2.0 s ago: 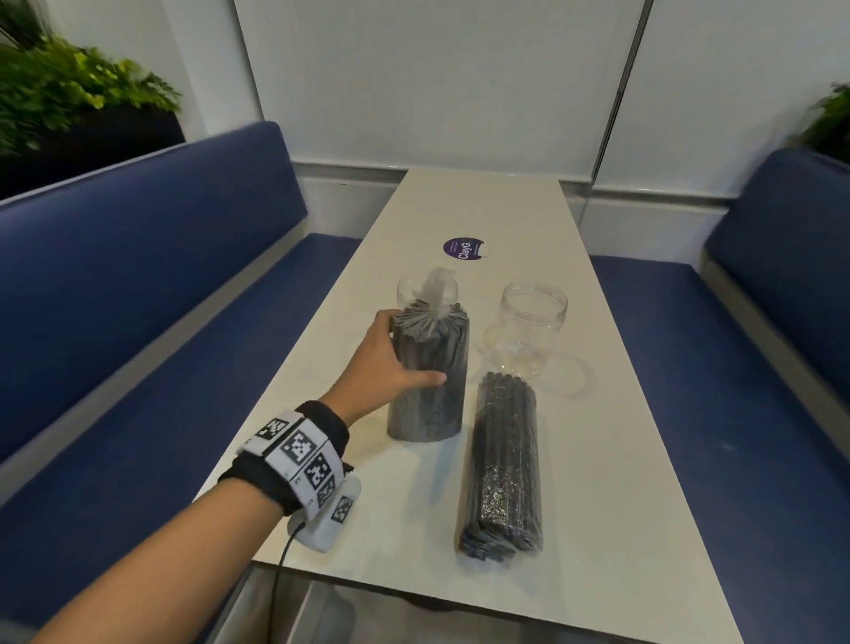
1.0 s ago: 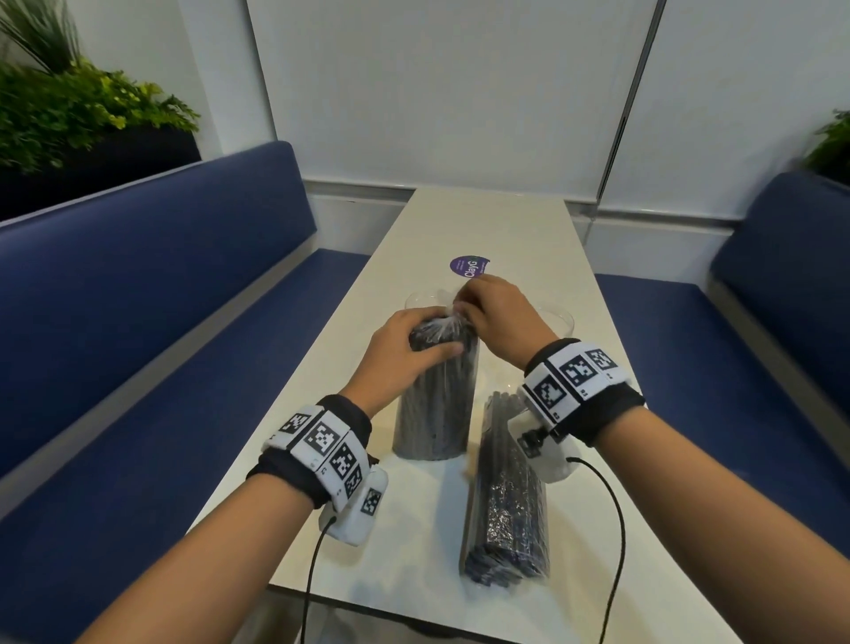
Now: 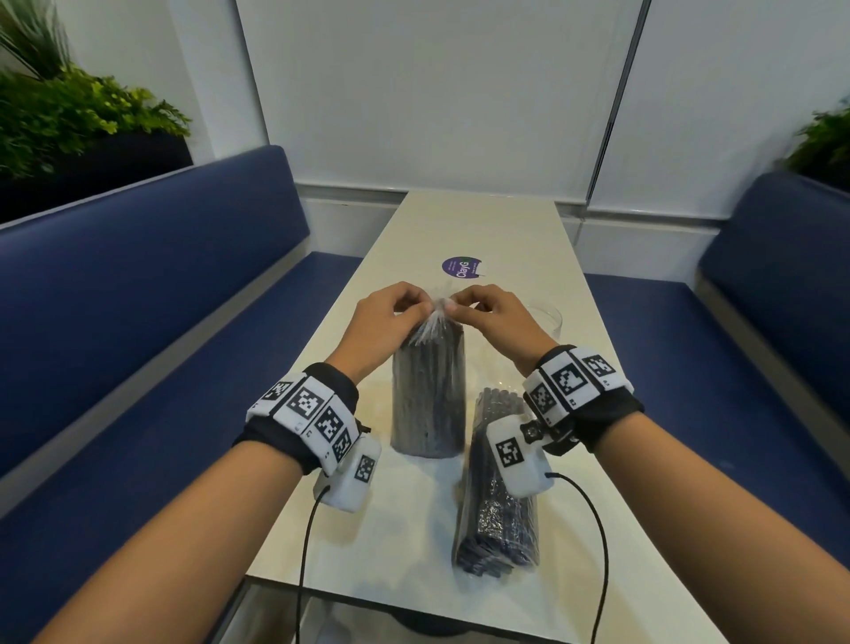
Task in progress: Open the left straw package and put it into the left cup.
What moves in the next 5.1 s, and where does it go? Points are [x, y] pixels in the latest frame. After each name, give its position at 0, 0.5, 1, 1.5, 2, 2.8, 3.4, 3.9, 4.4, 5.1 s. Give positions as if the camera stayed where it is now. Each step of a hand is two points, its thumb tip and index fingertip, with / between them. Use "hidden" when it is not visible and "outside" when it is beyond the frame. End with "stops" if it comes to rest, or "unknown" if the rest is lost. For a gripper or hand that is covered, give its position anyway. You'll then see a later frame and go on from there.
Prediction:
bundle of thin black straws: [429, 389] [431, 396] [431, 392] [429, 394] [430, 394] [426, 396] [424, 392] [402, 382] [396, 383] [400, 377]
clear plastic straw bag: [429, 381] [431, 388] [431, 384] [429, 388] [430, 388] [426, 385] [424, 387] [402, 378] stops
left hand: [429, 300]/[431, 303] [434, 301]/[433, 298] [434, 297]/[430, 298] [439, 303]/[428, 307] [441, 315]/[429, 314] [389, 270]/[391, 279] [438, 342]/[372, 277] [422, 380]/[396, 335] [423, 355]/[397, 312] [417, 378]/[403, 339]
right hand: [446, 301]/[445, 305] [440, 301]/[438, 307] [440, 303]/[441, 306] [438, 302]/[443, 314] [437, 301]/[444, 296] [449, 310]/[447, 310] [397, 378]/[433, 314] [385, 399]/[400, 353] [379, 389]/[407, 333] [389, 407]/[408, 360]

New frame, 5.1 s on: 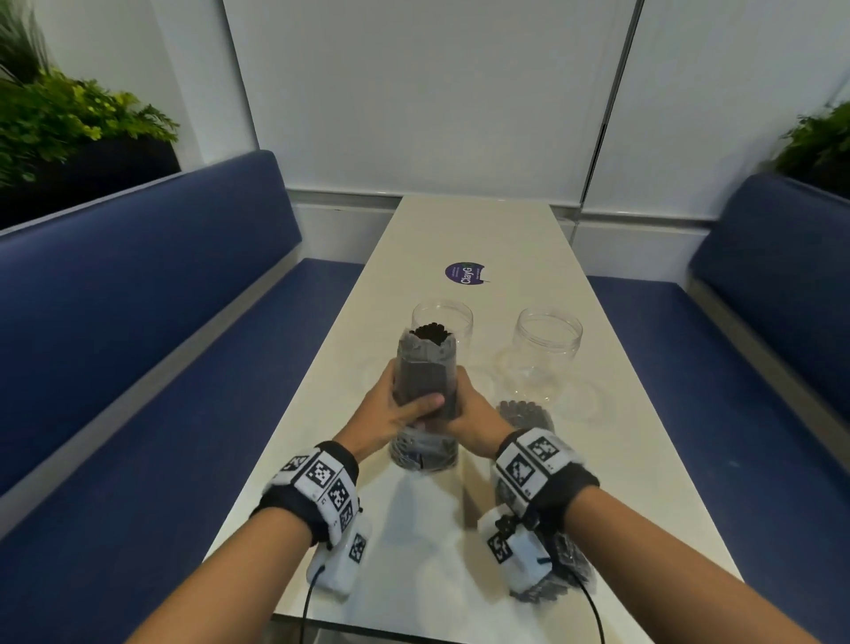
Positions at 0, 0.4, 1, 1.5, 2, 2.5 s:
bundle of thin black straws: [426, 394] [429, 394] [426, 366] [413, 337] [420, 317] [454, 284]
clear plastic straw bag: [426, 401] [429, 406] [421, 389] [406, 344] [412, 321] [459, 279]
left hand: [448, 397]/[427, 354] [437, 377]/[418, 328] [440, 355]/[414, 332] [443, 319]/[423, 319] [431, 271]/[425, 293] [431, 331]/[441, 272]
right hand: [417, 427]/[432, 376] [419, 414]/[441, 356] [412, 380]/[458, 323] [411, 319]/[414, 312] [439, 299]/[421, 299] [451, 281]/[433, 298]

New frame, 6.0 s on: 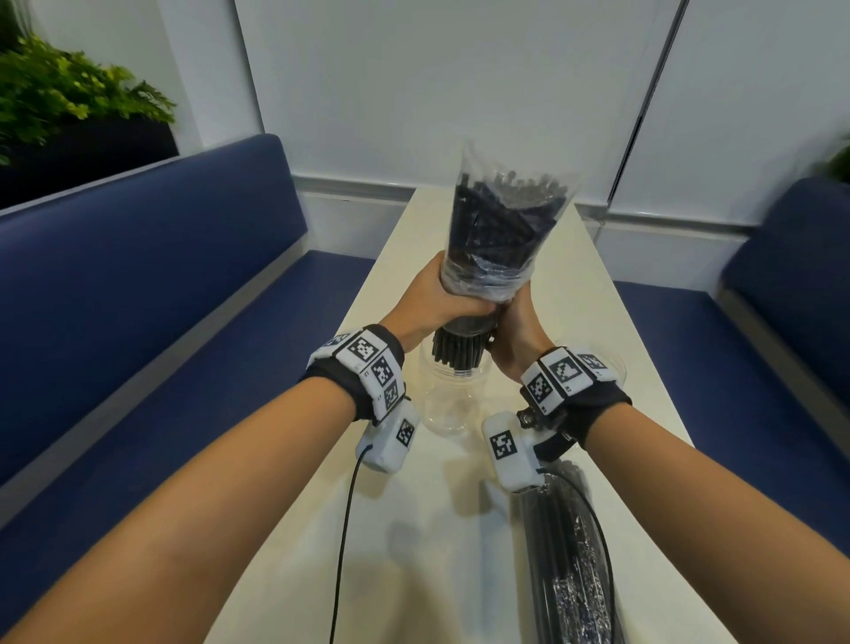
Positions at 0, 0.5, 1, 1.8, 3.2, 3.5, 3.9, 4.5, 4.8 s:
bundle of thin black straws: [483, 268] [474, 281] [453, 355] [457, 366] [457, 366] [455, 347] [456, 345] [460, 351] [458, 354]
clear plastic straw bag: [495, 239] [480, 248] [456, 273] [452, 285] [448, 479] stops
left hand: [503, 308]/[481, 263] [491, 316]/[471, 275] [473, 334]/[434, 266] [444, 271]/[425, 251] [427, 425]/[409, 374] [454, 387]/[421, 306] [470, 367]/[444, 294] [479, 362]/[401, 264] [441, 388]/[376, 291]
right hand: [507, 267]/[478, 262] [504, 265]/[457, 264] [494, 277]/[466, 287] [475, 309]/[477, 285] [476, 398]/[515, 352] [448, 371]/[496, 302] [440, 347]/[477, 272] [450, 330]/[520, 269] [447, 325]/[484, 254]

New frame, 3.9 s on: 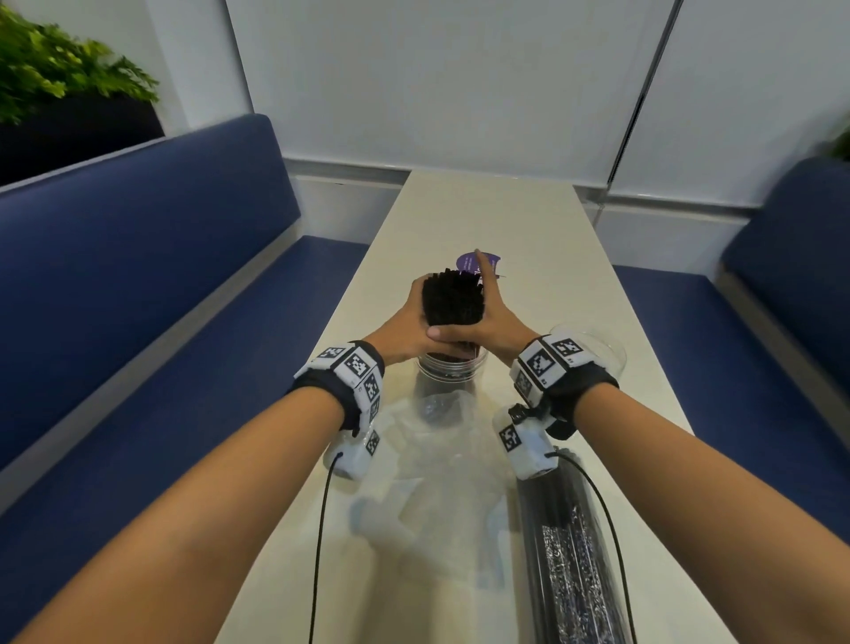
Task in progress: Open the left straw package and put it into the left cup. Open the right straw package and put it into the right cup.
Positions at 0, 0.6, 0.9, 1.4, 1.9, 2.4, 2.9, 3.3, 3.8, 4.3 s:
bundle of thin black straws: [452, 332] [456, 341] [457, 350] [505, 375] stops
wrapped pack of thick black straws: [568, 547] [568, 547] [568, 547] [568, 547] [578, 511] [574, 475] stops
left hand: [466, 354]/[439, 279] [474, 349]/[394, 248] [436, 376]/[368, 277] [458, 406]/[448, 328] [550, 408]/[547, 375] [609, 388]/[602, 362] [612, 368]/[601, 366] [601, 369]/[587, 369] [592, 370]/[588, 357] [592, 378]/[598, 389]
right hand: [435, 334]/[473, 256] [444, 317]/[518, 253] [441, 311]/[479, 237] [528, 364]/[546, 351] [572, 456]/[601, 372] [611, 420]/[618, 390] [628, 377]/[618, 362] [609, 378]/[615, 382] [610, 365]/[602, 361] [601, 371]/[594, 375]

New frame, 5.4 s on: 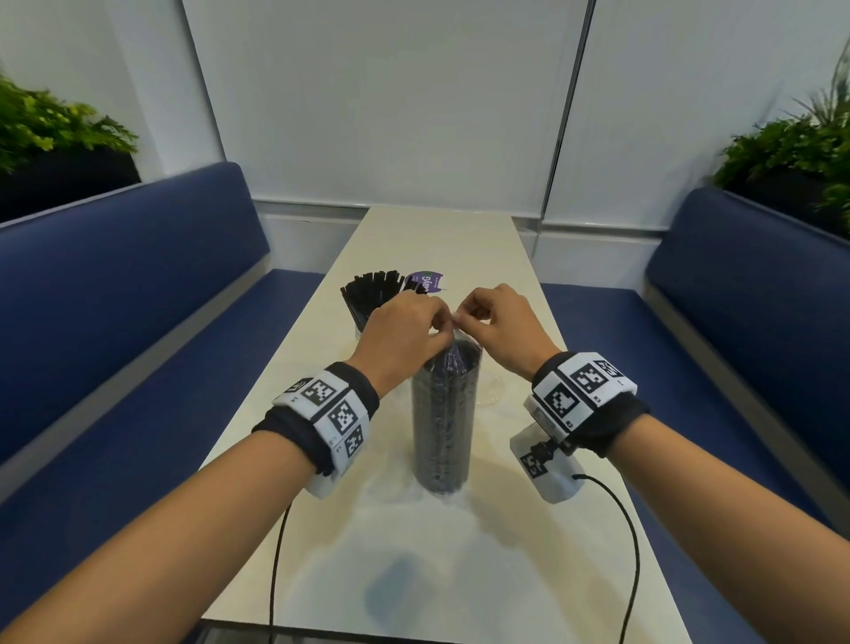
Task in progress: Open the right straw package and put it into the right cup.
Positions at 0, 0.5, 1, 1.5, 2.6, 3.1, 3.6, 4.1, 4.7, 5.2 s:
wrapped pack of thick black straws: [445, 413] [449, 414] [444, 415] [445, 413] [442, 412] [440, 411] [403, 411] [442, 401] [450, 409] [460, 410]
left hand: [453, 320]/[445, 317] [458, 323]/[452, 323] [451, 322]/[440, 317] [448, 323]/[440, 319] [450, 324]/[435, 322] [442, 319]/[437, 313] [398, 286]/[393, 287] [411, 277]/[395, 243] [485, 380]/[438, 304] [489, 407]/[471, 349]
right hand: [457, 310]/[458, 315] [460, 313]/[462, 317] [451, 317]/[452, 320] [454, 313]/[455, 319] [451, 312]/[453, 319] [450, 311]/[452, 320] [480, 344]/[484, 348] [417, 383]/[444, 323] [430, 412]/[461, 347] [442, 432]/[469, 369]

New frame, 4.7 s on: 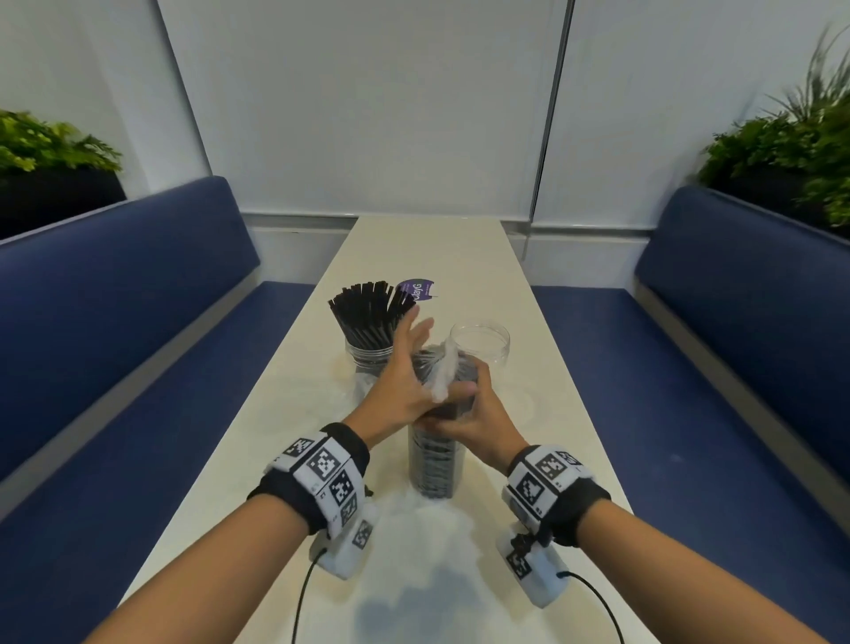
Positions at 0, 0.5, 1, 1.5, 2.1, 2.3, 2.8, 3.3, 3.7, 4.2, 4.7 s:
wrapped pack of thick black straws: [440, 422] [450, 422] [448, 420] [451, 419] [454, 423] [457, 408] [512, 305] [495, 269] [490, 301] [481, 336] [487, 327]
left hand: [475, 390]/[426, 313] [481, 416]/[461, 358] [476, 439]/[440, 368] [471, 425]/[439, 368] [484, 446]/[447, 380] [480, 397]/[446, 359] [489, 343]/[481, 265] [497, 301]/[469, 258] [501, 306]/[477, 263] [478, 275]/[474, 276] [488, 267]/[477, 242]
right hand: [422, 423]/[451, 356] [435, 444]/[460, 378] [433, 414]/[462, 361] [434, 433]/[465, 366] [446, 459]/[457, 403] [444, 432]/[461, 379] [531, 253]/[485, 301] [533, 244]/[488, 278] [526, 257]/[490, 272] [493, 298]/[509, 265] [478, 283]/[494, 272]

